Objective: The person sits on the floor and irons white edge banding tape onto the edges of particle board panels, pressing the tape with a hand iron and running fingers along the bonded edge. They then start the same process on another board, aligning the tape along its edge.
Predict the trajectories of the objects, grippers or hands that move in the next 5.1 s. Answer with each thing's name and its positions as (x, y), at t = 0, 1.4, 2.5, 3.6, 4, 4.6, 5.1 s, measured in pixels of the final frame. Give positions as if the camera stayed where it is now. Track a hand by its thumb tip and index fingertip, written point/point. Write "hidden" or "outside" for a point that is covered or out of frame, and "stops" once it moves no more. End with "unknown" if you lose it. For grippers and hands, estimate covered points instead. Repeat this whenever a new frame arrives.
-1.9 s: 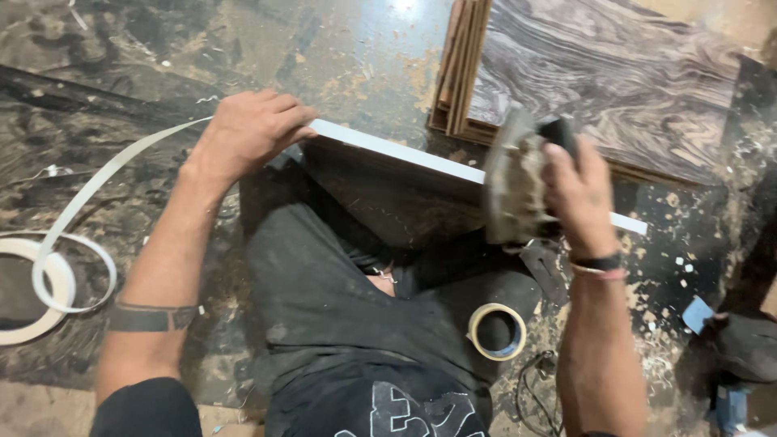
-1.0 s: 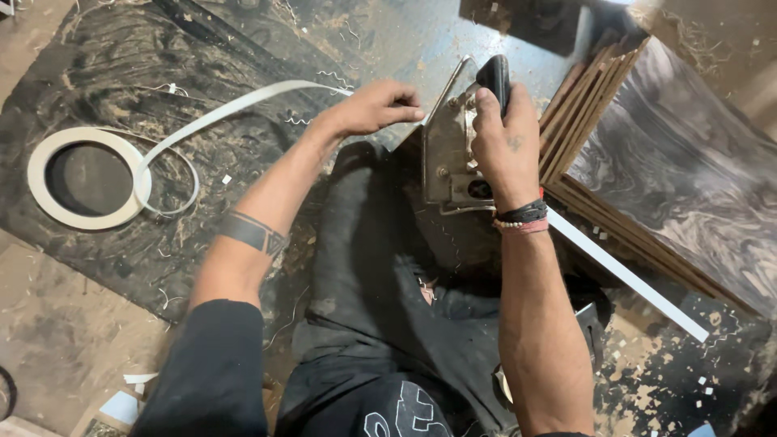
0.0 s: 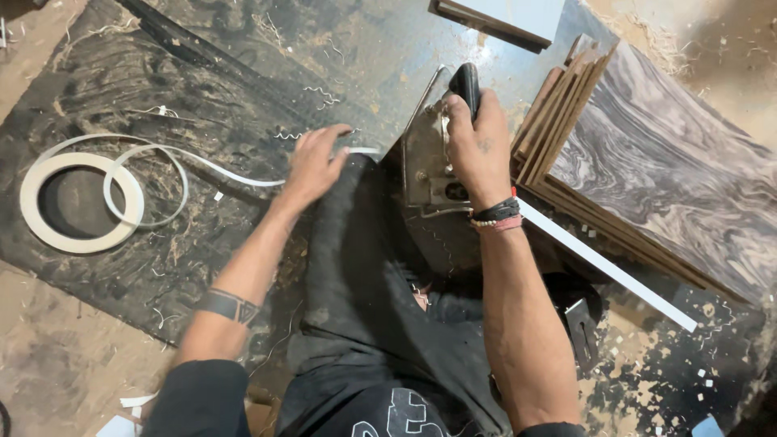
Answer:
hand iron with black handle: (435, 148) (579, 242) (600, 229) (595, 370) (580, 367) stops
wood-grain board with white edge: (534, 231) (534, 231) (557, 232) (544, 232) (537, 222) (567, 238) (535, 233)
coiled white edge banding strip: (200, 161) (221, 117) (254, 115) stops
left hand: (345, 147)/(347, 126) (454, 154)/(461, 132) (407, 139)/(417, 123) (394, 137)/(400, 123) (397, 136)/(404, 120) (411, 153)/(426, 119) (581, 210)/(556, 188)
right hand: (454, 99)/(463, 103) (603, 213)/(599, 214) (588, 199)/(590, 190) (602, 345)/(600, 344) (680, 267)/(644, 271) (478, 160)/(492, 128) (602, 224)/(589, 229)

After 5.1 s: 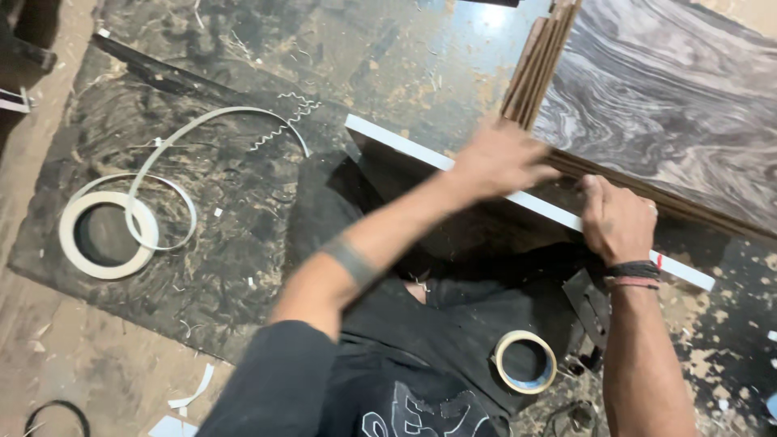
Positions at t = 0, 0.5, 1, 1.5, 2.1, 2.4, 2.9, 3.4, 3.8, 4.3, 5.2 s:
wood-grain board with white edge: (522, 204) (525, 208) (489, 193) (493, 191) (501, 182) (494, 189) (497, 187) (492, 189) (493, 190) (503, 197) (494, 194)
flat metal plane blade: (588, 303) (588, 303) (588, 303) (588, 303) (588, 303) (588, 303) (588, 303) (588, 303) (588, 303) (569, 293) (446, 124)
left hand: (554, 173)/(528, 152) (397, 76)/(408, 96) (393, 93)/(374, 88) (636, 277)/(681, 215) (418, 156)/(415, 124) (420, 169)/(407, 130) (423, 167)/(421, 117) (423, 169)/(419, 121) (424, 172)/(425, 120) (491, 284)/(509, 260) (496, 174)/(531, 186)
right hand: (591, 183)/(582, 191) (479, 168)/(482, 135) (645, 242)/(677, 203) (678, 239)/(691, 209) (410, 152)/(437, 115) (577, 207)/(582, 174) (740, 264)/(706, 241) (692, 274)/(707, 283) (671, 295)/(678, 304) (578, 308)/(595, 298) (723, 287)/(682, 254)

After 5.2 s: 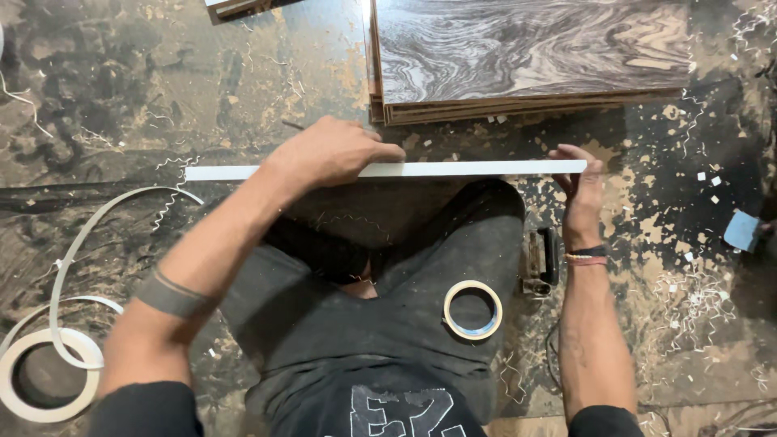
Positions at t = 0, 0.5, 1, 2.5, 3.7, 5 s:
wood-grain board with white edge: (388, 171) (385, 183) (367, 184) (369, 191) (461, 174) (521, 166)
flat metal plane blade: (303, 130) (353, 126) (502, 119) (366, 156) (428, 158) (416, 162)
left hand: (363, 156)/(401, 151) (428, 163)/(436, 160) (572, 163)/(572, 158) (208, 184)/(207, 172) (309, 195)/(302, 177) (379, 194)/(355, 156)
right hand: (605, 163)/(568, 149) (589, 167)/(561, 158) (581, 170)/(563, 142) (374, 169)/(350, 167) (373, 195)/(364, 170) (408, 191)/(399, 168)

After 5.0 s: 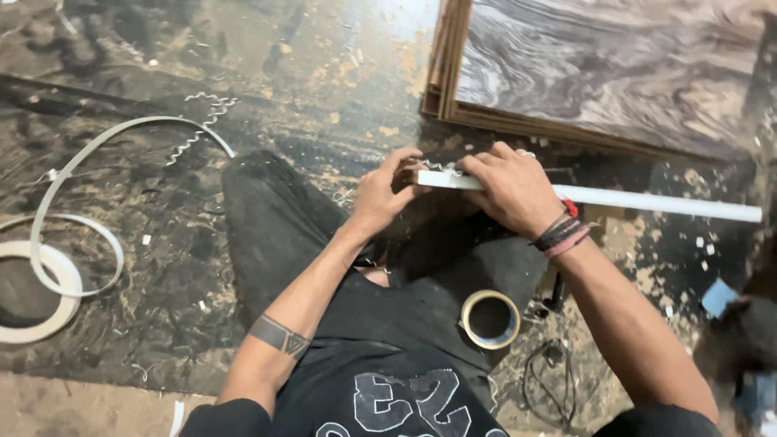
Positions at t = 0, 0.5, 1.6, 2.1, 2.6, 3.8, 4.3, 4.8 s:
wood-grain board with white edge: (583, 198) (741, 219) (677, 224) stops
coiled white edge banding strip: (70, 164) (70, 164) (70, 164) (70, 164) (128, 193) (181, 199) (145, 205) (145, 212)
flat metal plane blade: (486, 168) (673, 207) (501, 246) (523, 263) stops
pair of raw-edged particle boards: (613, 70) (613, 70) (613, 70) (613, 70) (572, 64) (440, 171) (445, 181) (433, 108)
left hand: (428, 187)/(416, 144) (400, 211)/(400, 181) (335, 167)/(338, 147) (220, 128)/(225, 111) (266, 98)/(255, 87) (361, 228)/(369, 214) (361, 222)/(370, 200) (369, 188)/(350, 145)
right hand: (465, 193)/(463, 168) (639, 222)/(641, 199) (480, 269)/(505, 222) (523, 145)/(550, 77) (496, 157)/(490, 103) (449, 175)/(445, 146) (436, 186)/(440, 150) (474, 130)/(486, 116)

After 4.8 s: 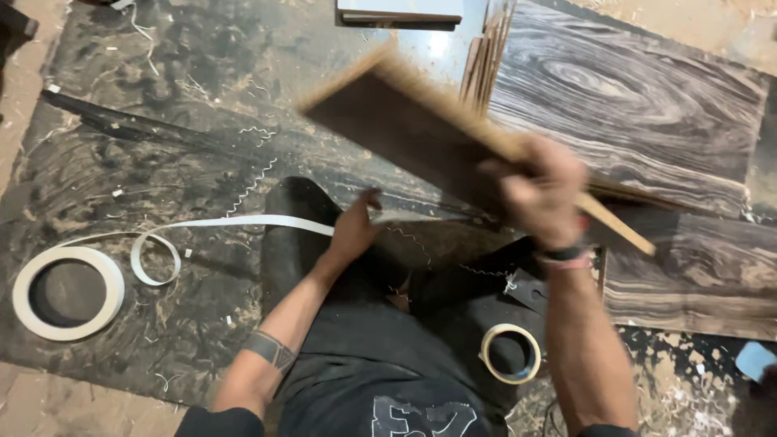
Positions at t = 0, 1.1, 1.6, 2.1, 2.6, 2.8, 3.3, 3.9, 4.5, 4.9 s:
coiled white edge banding strip: (200, 223) (240, 226) (237, 223) (243, 220) (199, 194) (184, 209) (254, 257) (183, 231) stops
masking tape roll: (510, 353) (510, 353) (510, 353) (510, 353) (510, 353) (510, 353) (510, 353) (502, 357) (581, 254) (574, 248)
pair of raw-edged particle boards: (461, 146) (580, 229) (580, 223) (591, 227) (469, 190) (456, 188) (445, 188) stops
left hand: (397, 217)/(383, 177) (400, 191)/(402, 159) (383, 178)/(377, 152) (369, 177)/(369, 153) (327, 153)/(326, 132) (310, 152)/(315, 124) (417, 354)/(437, 306) (543, 216)/(548, 182) (589, 255)/(589, 240) (607, 219)/(612, 205)
right hand: (498, 166)/(509, 154) (612, 258)/(629, 228) (613, 261)/(633, 232) (672, 275)/(690, 256) (598, 253)/(653, 224) (594, 234)/(607, 211) (591, 243)/(665, 205) (495, 394)/(499, 369) (563, 277)/(569, 266) (582, 239)/(565, 241)

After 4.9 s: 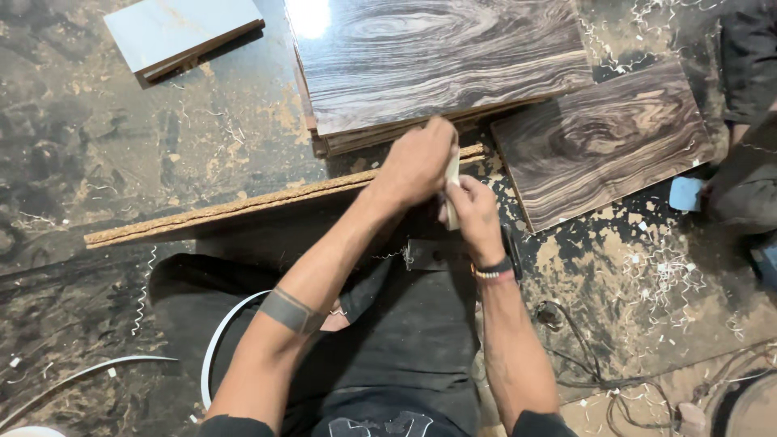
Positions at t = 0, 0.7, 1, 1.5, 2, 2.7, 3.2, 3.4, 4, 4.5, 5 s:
masking tape roll: (452, 192) (451, 188) (450, 186) (438, 172) (436, 192) (434, 210) (475, 212) (399, 221) (394, 224) (390, 227) (392, 218)
pair of raw-edged particle boards: (289, 203) (289, 203) (289, 203) (283, 181) (285, 193) (283, 200) (302, 203) (359, 197) (377, 192) stops
left hand: (455, 155)/(452, 140) (454, 147)/(441, 154) (442, 151)/(445, 147) (421, 149)/(433, 134) (452, 154)/(440, 143) (443, 152)/(444, 144) (316, 209)/(296, 202) (369, 206)/(353, 197) (385, 211)/(378, 199) (386, 191)/(381, 179) (388, 173)/(380, 164)
right hand: (450, 181)/(441, 190) (451, 172)/(449, 186) (451, 170)/(450, 185) (448, 152)/(438, 167) (454, 161)/(438, 172) (448, 190)/(435, 190) (460, 244)/(461, 224) (398, 236)/(391, 215) (390, 226)/(383, 214) (391, 204)/(385, 217) (391, 198)/(385, 225)

